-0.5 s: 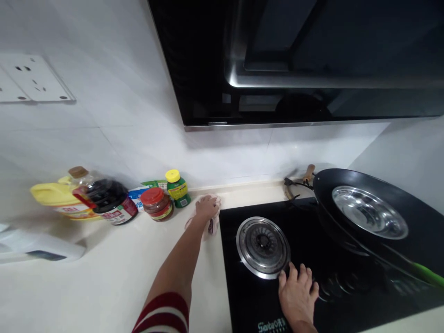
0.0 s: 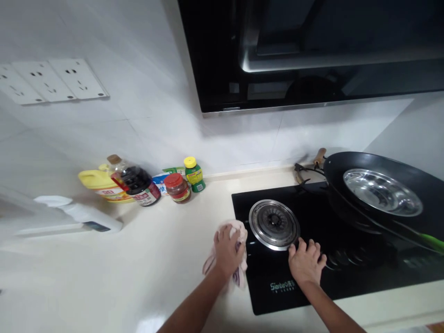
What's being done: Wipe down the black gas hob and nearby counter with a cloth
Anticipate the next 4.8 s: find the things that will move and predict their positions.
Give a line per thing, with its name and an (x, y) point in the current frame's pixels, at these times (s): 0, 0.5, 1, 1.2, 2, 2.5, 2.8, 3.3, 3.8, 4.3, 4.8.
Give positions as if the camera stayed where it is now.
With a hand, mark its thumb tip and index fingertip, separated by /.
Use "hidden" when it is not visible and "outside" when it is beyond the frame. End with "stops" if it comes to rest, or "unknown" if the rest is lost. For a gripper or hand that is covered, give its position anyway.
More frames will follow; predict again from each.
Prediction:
pale pink cloth with purple print: (230, 253) (231, 285) (219, 206) (208, 210) (156, 246) (167, 307) (171, 279) (211, 234) (201, 299) (206, 245) (221, 295)
left hand: (240, 243)/(240, 232) (242, 288)/(245, 268) (227, 198)/(222, 191) (215, 201)/(210, 195) (161, 230)/(153, 225) (174, 292)/(173, 274) (176, 264)/(176, 251) (219, 226)/(216, 212) (208, 296)/(210, 275) (211, 232)/(208, 223) (229, 289)/(232, 268)

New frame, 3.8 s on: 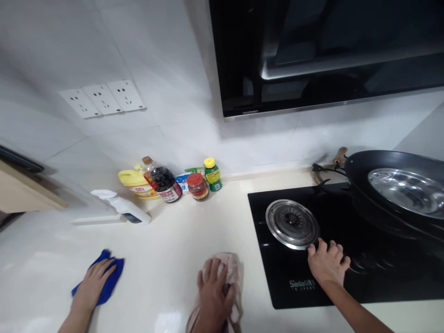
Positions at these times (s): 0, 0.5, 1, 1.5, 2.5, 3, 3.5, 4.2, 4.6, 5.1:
pale pink cloth with purple print: (222, 289) (224, 239) (241, 287) (235, 209) (245, 307) (183, 303) (169, 330) outside outside (217, 331)
left hand: (228, 286)/(229, 267) (229, 228)/(226, 219) (248, 282)/(250, 263) (241, 200)/(236, 194) (254, 297)/(255, 275) (187, 282)/(184, 270) (174, 320)/(170, 305) outside/(254, 320) outside outside/(215, 329)

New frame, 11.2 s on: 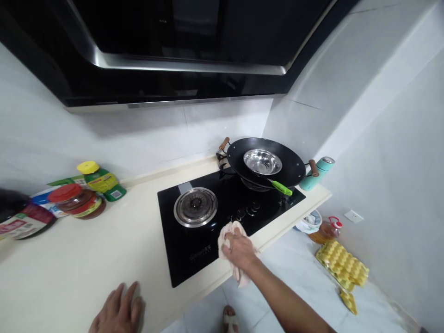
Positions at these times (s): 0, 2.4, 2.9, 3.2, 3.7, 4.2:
pale pink cloth with purple print: (234, 248) (219, 218) (246, 255) (276, 218) (203, 271) (214, 234)
right hand: (224, 245)/(224, 238) (210, 227)/(212, 218) (254, 257)/(249, 251) (275, 220)/(275, 211) (199, 300)/(197, 284) (216, 243)/(212, 231)

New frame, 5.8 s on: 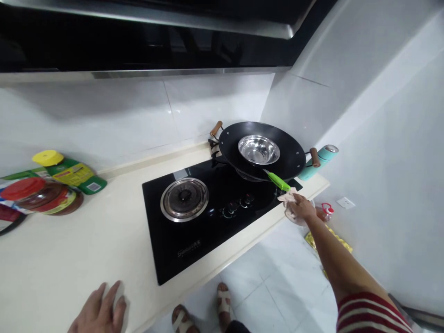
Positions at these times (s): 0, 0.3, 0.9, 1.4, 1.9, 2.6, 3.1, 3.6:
pale pink cloth with purple print: (293, 204) (265, 225) (154, 317) (109, 326) (136, 292) outside outside hidden
left hand: (118, 300)/(117, 283) (119, 301)/(119, 286) (114, 310)/(116, 292) outside (162, 297)/(150, 275) outside outside unknown
right hand: (292, 201)/(292, 194) (263, 227)/(266, 216) outside/(133, 311) outside/(95, 317) (196, 246)/(200, 231) (197, 248)/(202, 233) (196, 247)/(199, 232) (193, 246)/(195, 231)

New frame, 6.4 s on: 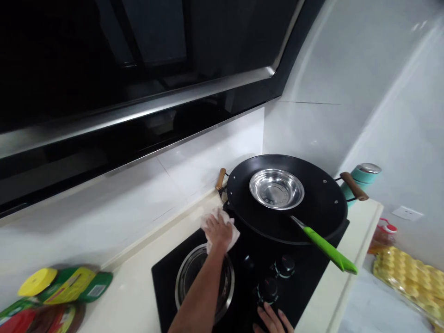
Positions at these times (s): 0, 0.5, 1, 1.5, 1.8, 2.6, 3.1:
pale pink cloth with purple print: (221, 230) (232, 240) (244, 239) (249, 259) (242, 293) (175, 323) (175, 272)
left hand: (229, 221)/(219, 214) (238, 236)/(231, 223) (254, 235)/(249, 221) (260, 263)/(259, 247) (256, 296)/(250, 273) (180, 317)/(183, 296) (187, 264)/(180, 252)

